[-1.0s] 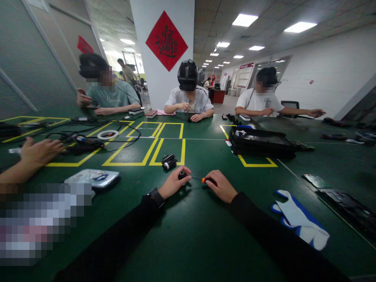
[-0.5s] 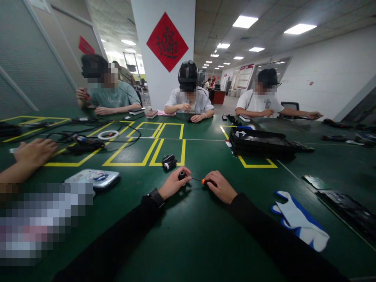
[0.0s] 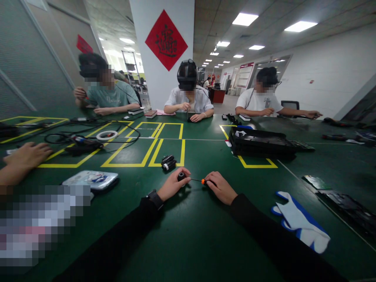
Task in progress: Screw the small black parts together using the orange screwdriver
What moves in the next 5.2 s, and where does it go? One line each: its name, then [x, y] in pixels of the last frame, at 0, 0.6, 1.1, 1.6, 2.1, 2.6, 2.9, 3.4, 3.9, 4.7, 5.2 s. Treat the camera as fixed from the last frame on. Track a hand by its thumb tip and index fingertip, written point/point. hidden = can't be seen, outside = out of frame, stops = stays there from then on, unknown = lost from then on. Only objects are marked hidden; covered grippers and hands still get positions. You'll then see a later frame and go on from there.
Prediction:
orange and black screwdriver: [203, 181] [203, 183] [203, 181] [204, 182] [204, 182] [205, 181] [205, 183] [205, 183] [206, 181] [206, 180] [207, 188]
small black part with white label: [182, 176] [181, 176] [181, 177] [181, 177] [181, 177] [180, 177] [181, 178] [181, 177] [179, 176] [178, 175] [185, 196]
left hand: [190, 178]/[190, 175] [190, 179]/[190, 175] [191, 179]/[190, 175] [191, 179]/[190, 175] [191, 181]/[190, 175] [191, 180]/[190, 175] [192, 182]/[190, 176] [191, 180]/[190, 175] [189, 176]/[189, 173] [186, 174]/[184, 165] [187, 173]/[201, 176]
right hand: [208, 182]/[205, 184] [209, 183]/[206, 184] [208, 184]/[205, 182] [208, 184]/[205, 182] [207, 187]/[206, 182] [208, 186]/[207, 181] [206, 188]/[204, 182] [208, 187]/[204, 182] [210, 185]/[206, 180] [209, 184]/[209, 180] [192, 197]/[187, 189]

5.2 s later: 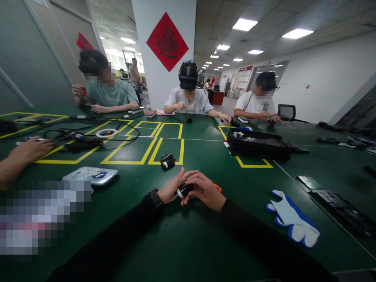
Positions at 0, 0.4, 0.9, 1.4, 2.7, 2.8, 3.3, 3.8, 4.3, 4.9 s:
small black part with white label: [184, 190] [191, 181] [262, 159] [276, 167] [273, 166] stops
left hand: [186, 170]/[199, 173] [189, 173]/[192, 172] [194, 175]/[198, 169] [195, 178]/[197, 177] [206, 170]/[207, 167] [206, 171]/[209, 170] [201, 177]/[200, 173] [200, 181]/[197, 175] [195, 191]/[195, 172] [195, 191]/[196, 175]
right hand: [190, 193]/[185, 184] [193, 189]/[189, 177] [261, 162]/[264, 159] [273, 169]/[278, 164] [261, 157]/[260, 155] [230, 171]/[229, 167] [203, 180]/[198, 175] [202, 182]/[199, 174] [273, 158]/[272, 156] [284, 169]/[283, 168]

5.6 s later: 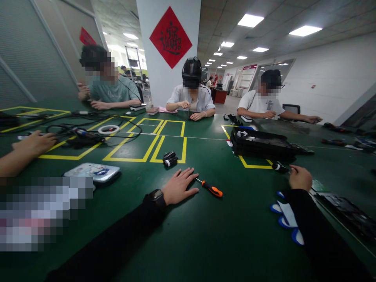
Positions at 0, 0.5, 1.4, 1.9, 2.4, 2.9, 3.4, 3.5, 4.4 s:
orange and black screwdriver: [207, 186] [207, 186] [207, 186] [205, 183] [203, 178] [200, 176] stops
small black part with white label: [171, 162] [171, 162] [172, 160] [177, 165] [179, 168] [180, 167] stops
right hand: [293, 170]/[290, 166] [282, 170]/[282, 163] [279, 157]/[282, 152] [207, 188]/[209, 184] [203, 183]/[206, 184] [201, 182]/[201, 183] [202, 181]/[200, 178] [202, 182]/[199, 179] [203, 181]/[201, 177]

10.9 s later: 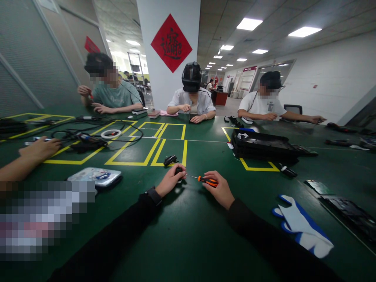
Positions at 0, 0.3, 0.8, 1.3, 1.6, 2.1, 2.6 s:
left hand: [186, 172]/[186, 170] [186, 172]/[186, 170] [187, 176]/[187, 172] [184, 180]/[185, 173] [184, 180]/[185, 173] [187, 179]/[187, 174] [189, 178]/[188, 173]
right hand: [205, 184]/[206, 176] [207, 181]/[204, 183] [205, 183]/[203, 185] [205, 184]/[204, 182] stops

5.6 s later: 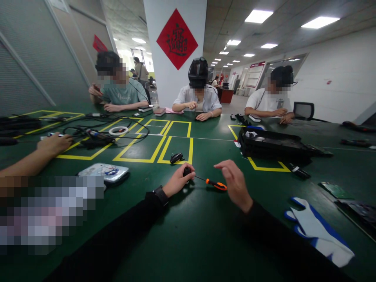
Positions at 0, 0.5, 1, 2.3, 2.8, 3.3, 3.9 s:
orange and black screwdriver: [210, 183] [209, 181] [211, 179] stops

